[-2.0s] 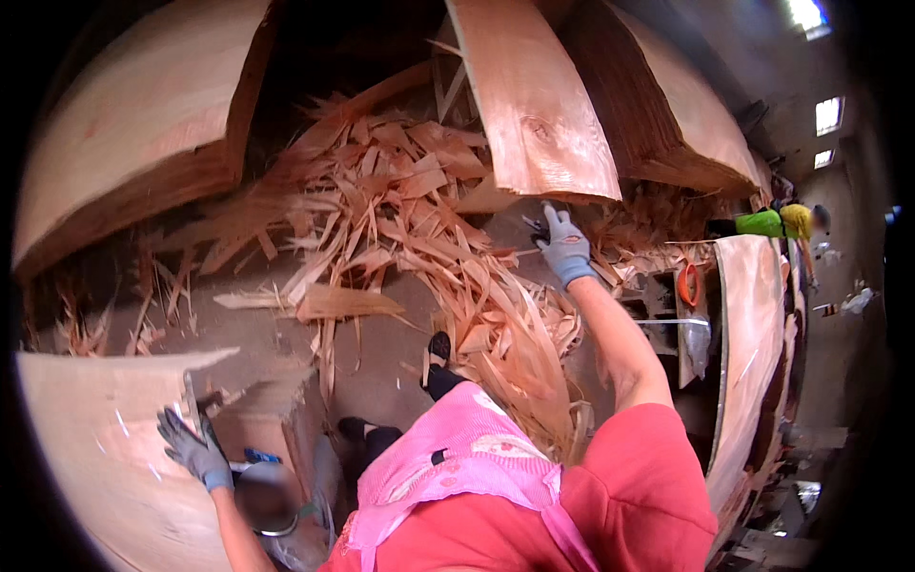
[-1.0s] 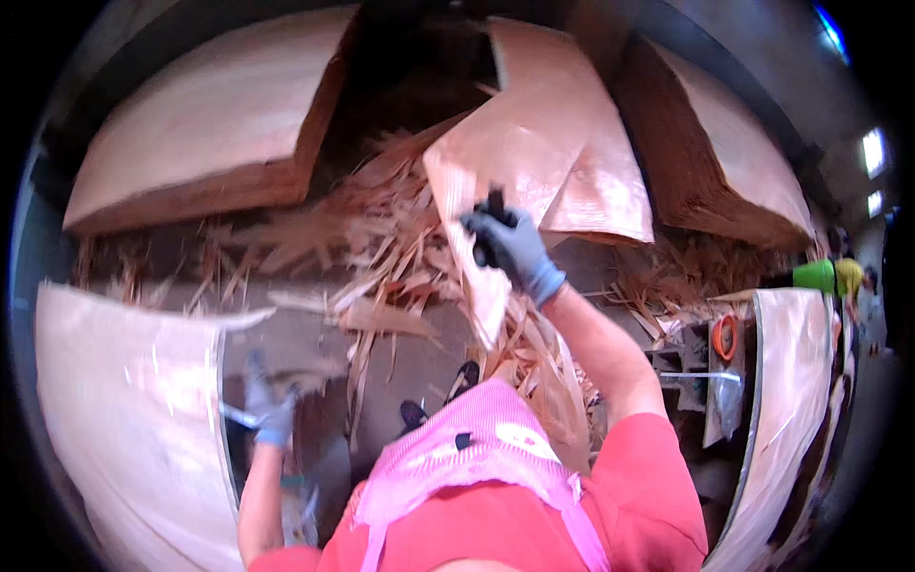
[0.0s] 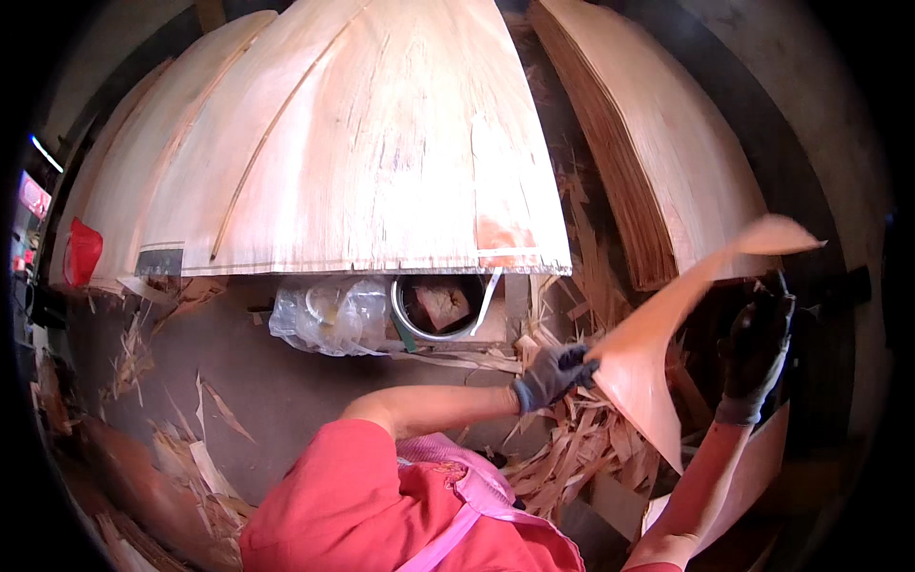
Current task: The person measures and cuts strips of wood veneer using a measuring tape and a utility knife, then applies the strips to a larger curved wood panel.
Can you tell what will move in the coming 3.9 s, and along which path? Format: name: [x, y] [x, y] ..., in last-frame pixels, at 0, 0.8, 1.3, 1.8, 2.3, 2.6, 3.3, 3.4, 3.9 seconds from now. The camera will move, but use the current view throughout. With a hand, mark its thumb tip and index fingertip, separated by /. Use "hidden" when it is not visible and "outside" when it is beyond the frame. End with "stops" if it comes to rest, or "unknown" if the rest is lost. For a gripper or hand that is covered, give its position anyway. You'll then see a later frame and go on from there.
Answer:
reddish veneer sheet with a knot: [658, 332] [487, 205] [468, 254] [500, 278] [459, 271] [459, 250] [506, 213] [494, 238] [573, 187]
black utility knife: [782, 290] [597, 355] [569, 352] [625, 284] [577, 316] [553, 298] [579, 349] hidden hidden
left hand: [595, 361]/[597, 355] [411, 100]/[415, 111] [360, 189]/[356, 179] [331, 242]/[325, 212] [336, 239]/[328, 209] [338, 241]/[331, 211] [413, 233]/[423, 240] [410, 193]/[420, 200] [435, 16]/[437, 23]
right hand: [766, 305]/[767, 277] [597, 352]/[600, 338] [553, 353]/[553, 347] [608, 296]/[605, 288] [555, 323]/[554, 315] [532, 306]/[534, 298] [567, 336]/[567, 335] [552, 307]/[553, 311] [561, 103]/[563, 112]

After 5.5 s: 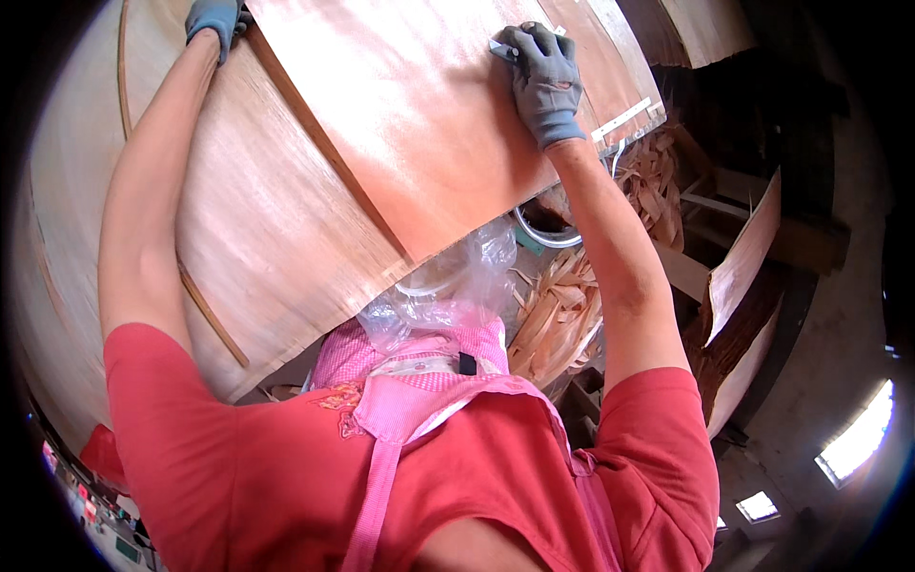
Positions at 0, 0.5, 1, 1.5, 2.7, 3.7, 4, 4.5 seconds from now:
reddish veneer sheet with a knot: [422, 86] [393, 2] outside [420, 54] [454, 79] [392, 10] [377, 23] [398, 42]
black utility knife: [505, 51] [525, 67] [528, 68] hidden [598, 145] [569, 170] [390, 263] [588, 188]
left hand: outside outside outside [397, 93]/[395, 32] unknown
right hand: [510, 52]/[509, 34] [531, 67]/[531, 45] [532, 67]/[533, 50] [532, 80]/[531, 68] [587, 146]/[606, 136] [562, 171]/[569, 163] [414, 258]/[418, 247] [570, 194]/[571, 187]

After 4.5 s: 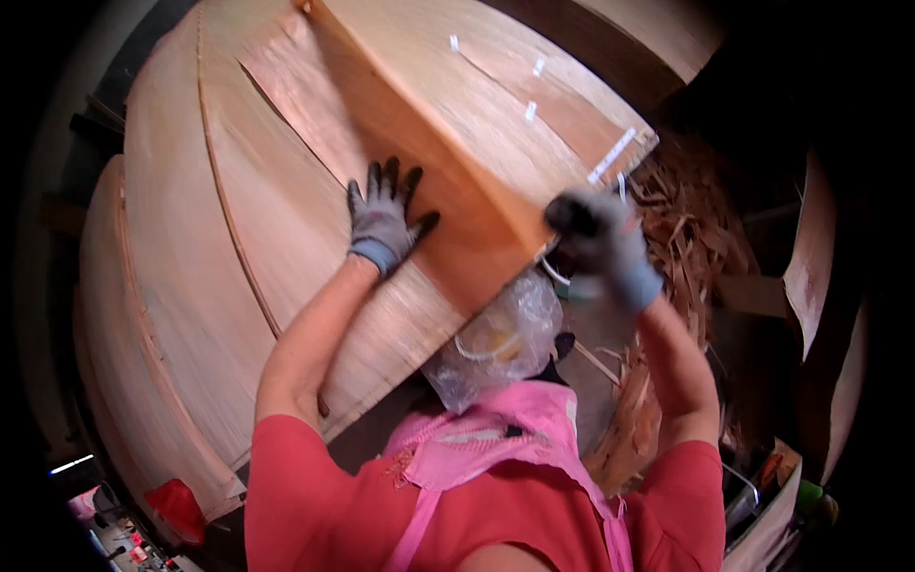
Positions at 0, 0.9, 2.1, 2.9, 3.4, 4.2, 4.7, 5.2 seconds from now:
reddish veneer sheet with a knot: [403, 157] [474, 177] [389, 128] [374, 125] [392, 118] [371, 112] [419, 184] [427, 187]
black utility knife: [569, 214] [611, 170] [474, 155] [478, 152] [480, 152] [484, 152] [462, 156] [458, 173]
right hand: [556, 226]/[555, 220] [603, 177]/[607, 166] [483, 157]/[476, 143] [485, 155]/[478, 144] [485, 155]/[479, 142] [493, 154]/[485, 142] [478, 162]/[464, 146] [472, 176]/[463, 163]

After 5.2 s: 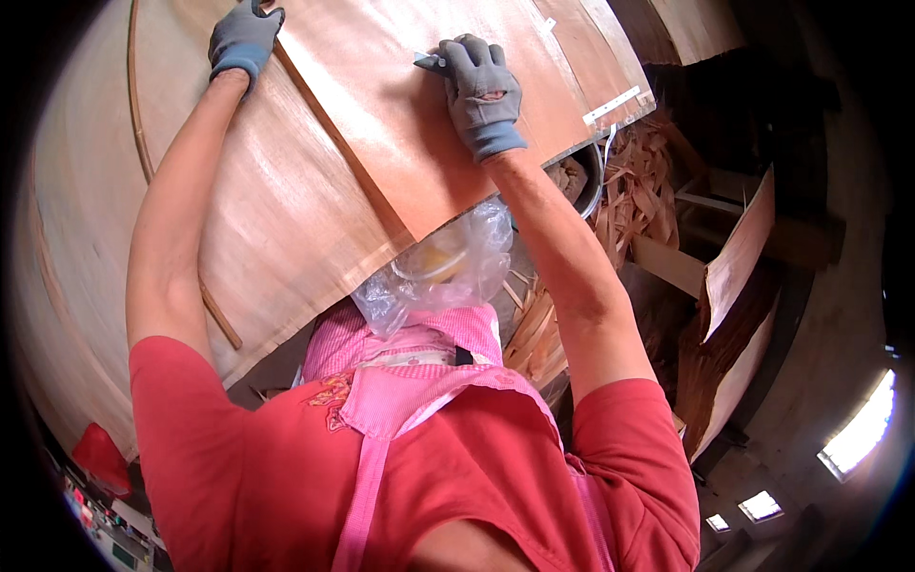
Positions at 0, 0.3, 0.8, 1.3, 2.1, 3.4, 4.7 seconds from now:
reddish veneer sheet with a knot: [393, 71] [385, 48] outside outside outside stops
black utility knife: [430, 63] [429, 62] [416, 44] [415, 47] outside outside [576, 179]
left hand: [275, 10]/outside [281, 18]/[269, 3] outside outside outside outside outside
right hand: [446, 71]/[442, 53] [440, 67]/[437, 46] [428, 49]/[417, 32] [431, 55]/[419, 33] outside outside [567, 208]/[573, 159]

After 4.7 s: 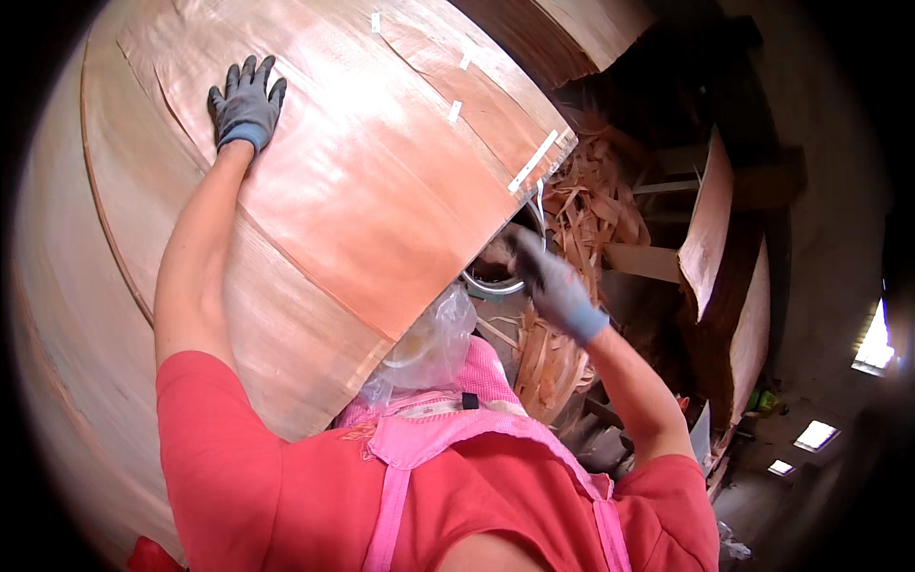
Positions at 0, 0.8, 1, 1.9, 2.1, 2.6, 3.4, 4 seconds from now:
reddish veneer sheet with a knot: [336, 164] [336, 164] [336, 165] [271, 141] [301, 111] [290, 152] stops
black utility knife: [518, 250] [492, 193] [488, 205] [428, 317] [492, 216] outside [270, 2] [398, 93]
left hand: [281, 82]/[269, 56] [264, 81]/[258, 62] [262, 83]/[257, 63] [249, 107]/[234, 81] [281, 91]/[261, 64] [304, 87]/[272, 60] [307, 83]/[278, 56] [302, 75]/[275, 48]
right hand: [516, 277]/[511, 234] [499, 200]/[507, 193] [490, 213]/[493, 209] [444, 316]/[426, 295] [493, 222]/[486, 201] [299, 5]/[290, 2] [268, 3]/outside [426, 98]/[393, 78]

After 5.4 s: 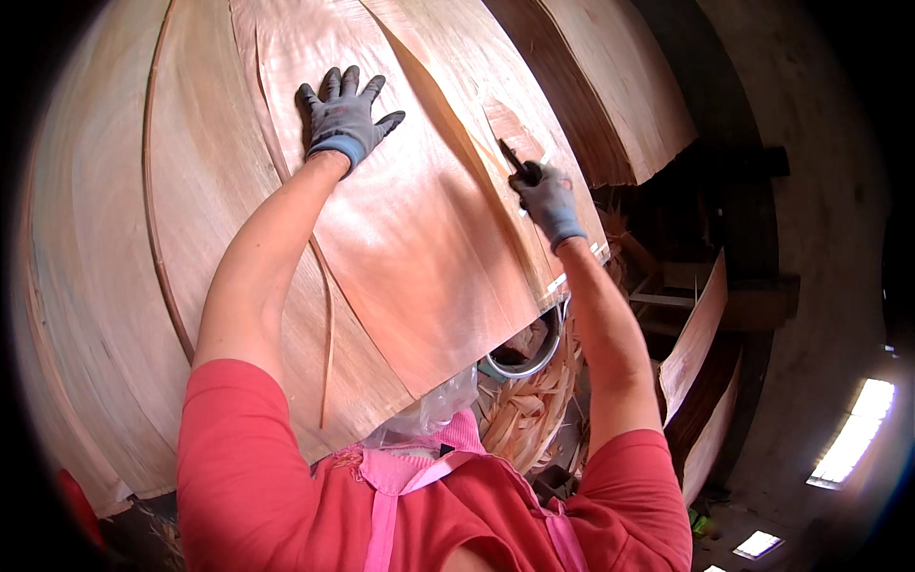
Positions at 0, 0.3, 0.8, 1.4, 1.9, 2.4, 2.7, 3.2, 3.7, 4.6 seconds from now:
black utility knife: [515, 162] [640, 76] [406, 212] stops
tapered veneer offcut: [479, 150] [458, 29] [482, 56] hidden hidden hidden hidden hidden hidden hidden
white perforated tape strip: hidden hidden hidden [353, 503] [353, 503] [421, 516] [428, 520] [501, 470] [427, 501] [452, 457]
left hand: [395, 115]/[377, 74] [394, 114]/[375, 74] [401, 111]/[383, 73] [272, 320]/[275, 294] [356, 491]/[356, 479] [370, 515]/[367, 505] [365, 509]/[368, 503] [443, 435]/[441, 430] [380, 486]/[372, 479] [392, 432]/[387, 402]
right hand: [512, 177]/[521, 167] [614, 85]/[608, 85] [439, 207]/[447, 204] [444, 198]/[445, 188] [525, 365]/[512, 355] [503, 440]/[495, 435] [488, 442]/[482, 436] [482, 437]/[471, 432] [478, 468]/[464, 464] [465, 448]/[458, 433]

